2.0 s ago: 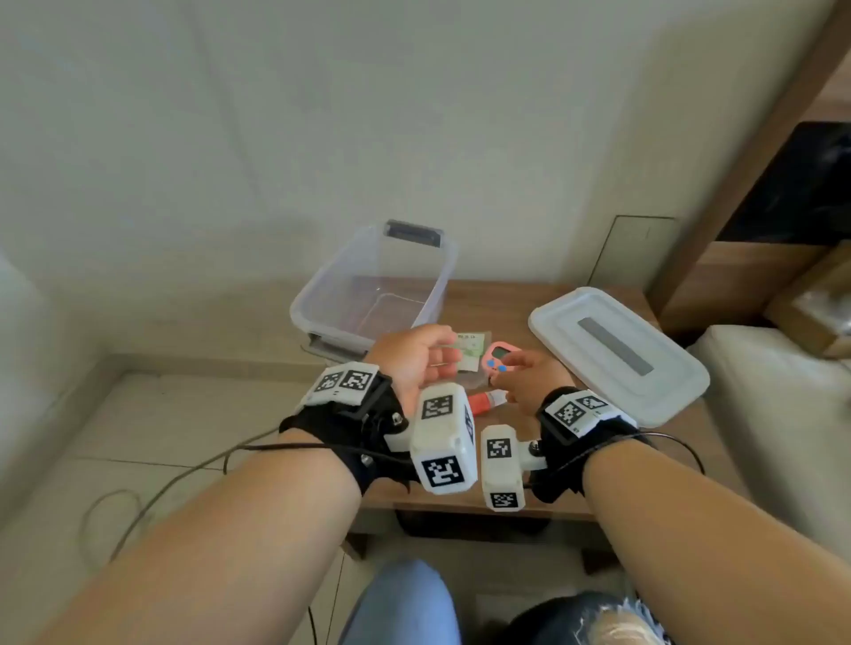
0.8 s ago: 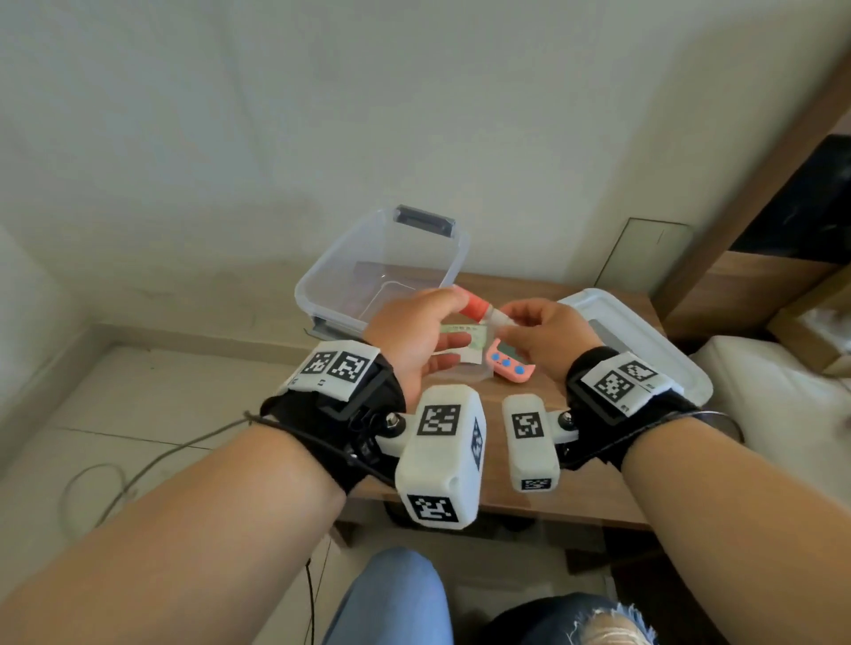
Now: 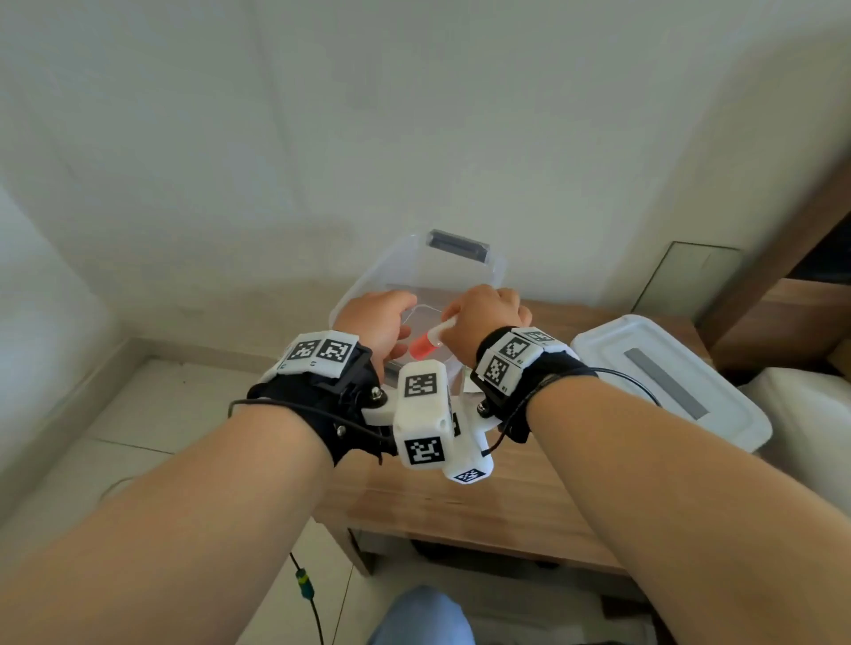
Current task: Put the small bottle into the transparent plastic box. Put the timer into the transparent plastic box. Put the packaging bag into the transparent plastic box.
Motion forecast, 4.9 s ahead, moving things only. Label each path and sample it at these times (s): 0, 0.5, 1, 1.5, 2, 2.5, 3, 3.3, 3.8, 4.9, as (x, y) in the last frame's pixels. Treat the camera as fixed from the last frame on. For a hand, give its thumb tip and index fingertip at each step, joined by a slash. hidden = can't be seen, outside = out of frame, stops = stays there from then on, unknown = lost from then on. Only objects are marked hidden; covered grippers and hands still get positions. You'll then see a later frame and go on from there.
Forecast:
small red and white bottle: (429, 340) (486, 415) stops
orange digital timer: (546, 392) (546, 392) (537, 383) (562, 341) (499, 341) (488, 372) (488, 372) (488, 372) (488, 372) hidden
clear packaging bag with green label: (507, 386) (507, 386) (507, 386) (507, 386) (507, 386) (507, 386) (507, 386) (493, 458) (567, 424) (521, 372)
transparent plastic box: (423, 293) (423, 293) (433, 313) (449, 330) (452, 362) (461, 366) (464, 366) (466, 364) (468, 372) (506, 387)
left hand: (413, 296)/(417, 305) (433, 327)/(441, 321) (478, 364)/(457, 344) (456, 388)/(466, 371) (406, 418)/(428, 410) (405, 415)/(425, 414) (403, 413)/(423, 412) (403, 411)/(423, 410) (417, 423)/(430, 415) (417, 413)/(445, 411)
right hand: (431, 338)/(445, 319) (543, 363)/(540, 347) (532, 401)/(539, 369) (546, 354)/(573, 323) (493, 351)/(510, 324) (571, 339)/(574, 319) (500, 448)/(522, 426) (506, 453)/(530, 446) (594, 418)/(601, 416) (588, 342)/(581, 333)

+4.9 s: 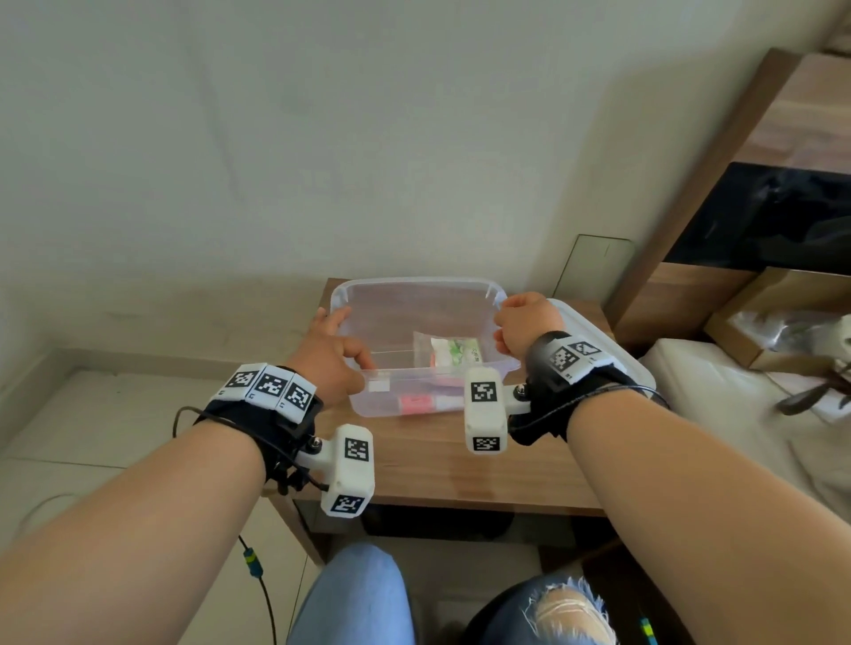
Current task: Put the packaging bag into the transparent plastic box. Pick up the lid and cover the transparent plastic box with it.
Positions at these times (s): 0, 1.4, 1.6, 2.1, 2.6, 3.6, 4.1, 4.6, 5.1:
transparent plastic box: (419, 346) (443, 331) (442, 331) (443, 333) (449, 351) (443, 372) (443, 368) (443, 365) (445, 361)
white lid with gray handle: (598, 343) (598, 343) (584, 346) (590, 301) (574, 269) (451, 328) stops
left hand: (350, 383)/(374, 377) (370, 366)/(387, 365) (369, 366)/(384, 364) (372, 370)/(386, 368) (370, 388)/(391, 384) (365, 376)/(360, 317) (370, 347)/(360, 309) (370, 344)/(364, 305) (370, 341)/(349, 296)
right hand: (499, 315)/(494, 309) (536, 386)/(582, 360) (541, 382)/(580, 362) (596, 347)/(600, 343) (599, 310)/(590, 313) (469, 375)/(472, 353) (520, 351)/(564, 344) (531, 344)/(534, 315) (532, 351)/(539, 321)

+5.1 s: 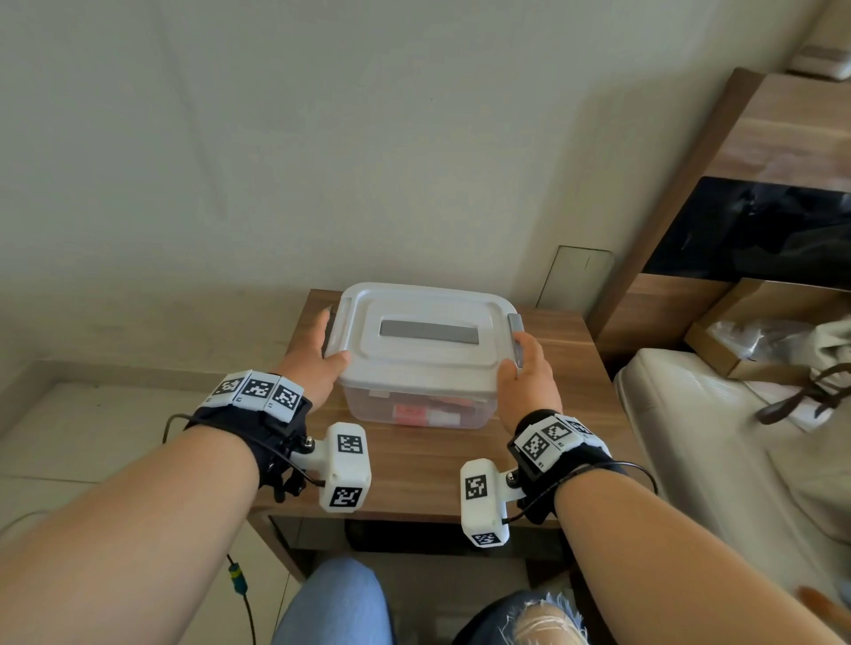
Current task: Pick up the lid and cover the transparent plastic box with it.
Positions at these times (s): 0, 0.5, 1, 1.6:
transparent plastic box: (423, 372) (425, 372) (428, 364) (438, 338)
white lid with gray handle: (427, 334) (428, 332) (431, 324) (440, 303)
left hand: (347, 353)/(328, 308) (339, 349)/(338, 297) (345, 338)/(353, 289) (365, 313)/(372, 279)
right hand: (509, 362)/(517, 333) (512, 361)/(530, 333) (511, 349)/(524, 324) (515, 324)/(523, 305)

